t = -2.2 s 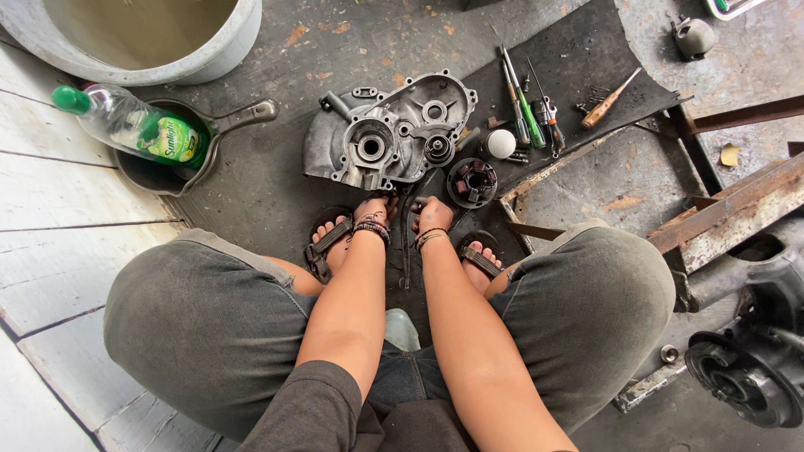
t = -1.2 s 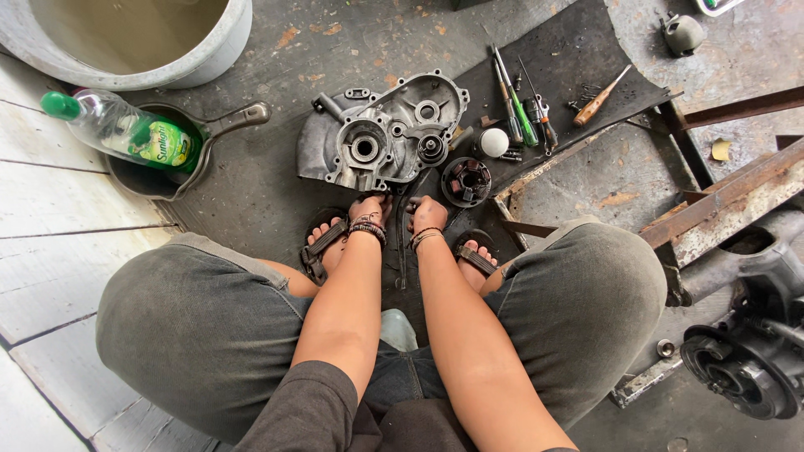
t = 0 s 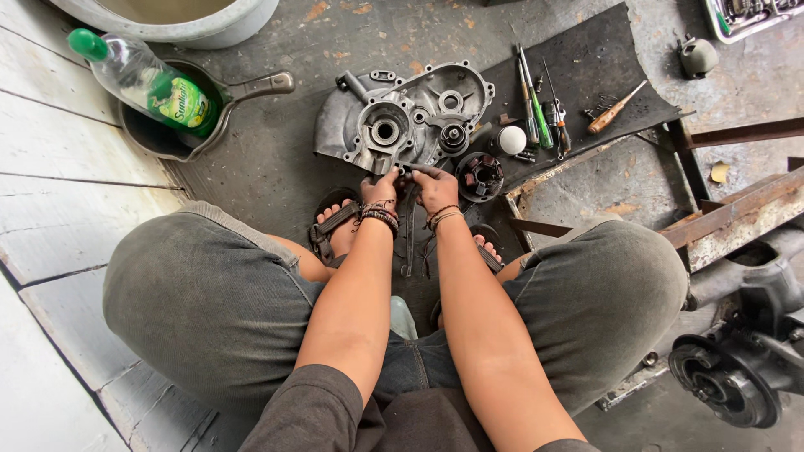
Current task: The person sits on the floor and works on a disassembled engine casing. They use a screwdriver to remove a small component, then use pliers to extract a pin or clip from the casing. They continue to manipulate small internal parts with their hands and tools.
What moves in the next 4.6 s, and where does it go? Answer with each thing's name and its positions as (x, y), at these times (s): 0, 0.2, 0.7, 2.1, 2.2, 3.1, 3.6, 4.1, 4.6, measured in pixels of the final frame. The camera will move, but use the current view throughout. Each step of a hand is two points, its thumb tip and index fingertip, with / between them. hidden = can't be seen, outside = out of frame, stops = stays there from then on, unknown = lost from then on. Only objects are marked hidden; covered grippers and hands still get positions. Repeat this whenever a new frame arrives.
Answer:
right hand: (414, 172)/(414, 166) (411, 163)/(411, 159) (428, 160)/(416, 156) (423, 189)/(418, 180) (419, 194)/(417, 183) (445, 205)/(435, 205) (432, 206)/(428, 203) (445, 171)/(445, 167) (410, 159)/(409, 153)

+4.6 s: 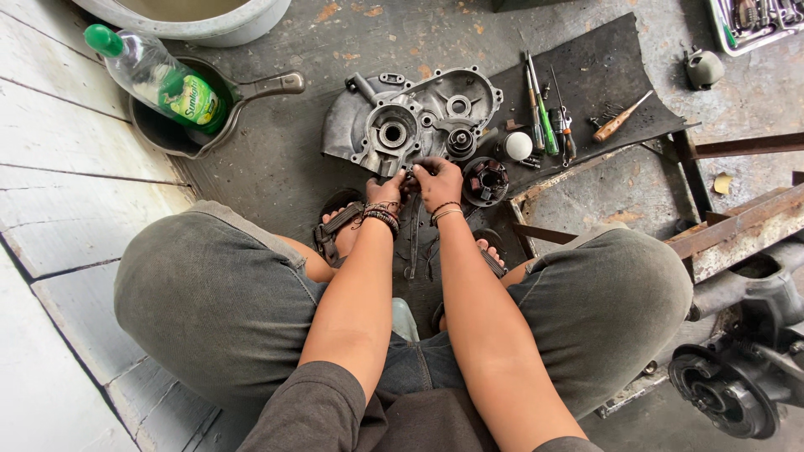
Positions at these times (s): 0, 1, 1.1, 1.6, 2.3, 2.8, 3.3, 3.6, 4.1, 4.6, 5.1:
left hand: (404, 169)/(378, 179) (404, 170)/(378, 179) (405, 169)/(379, 178) (401, 171)/(376, 180) (404, 170)/(378, 180) (402, 170)/(380, 179) (384, 162)/(384, 173) (386, 165)/(384, 175) (392, 172)/(378, 179) (391, 167)/(378, 177) (401, 163)/(377, 178)

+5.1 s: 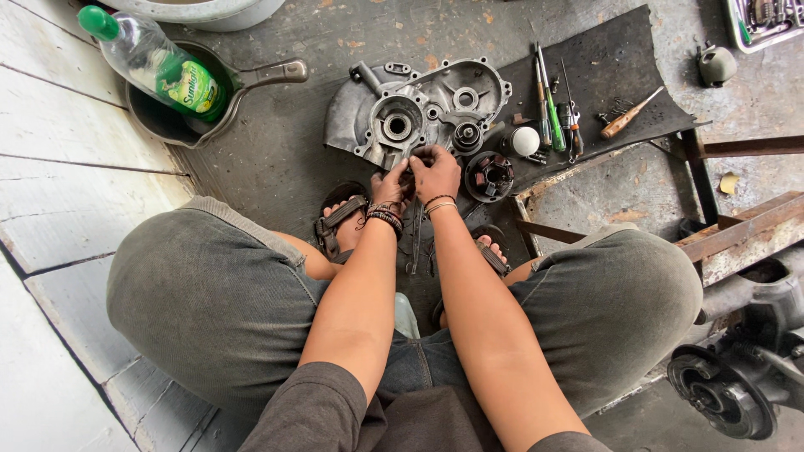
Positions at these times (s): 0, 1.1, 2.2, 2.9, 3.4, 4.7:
right hand: (414, 157)/(414, 151) (442, 172)/(445, 168) (443, 203)/(450, 197) (410, 160)/(411, 154) (404, 169)/(409, 159) (403, 167)/(417, 160)

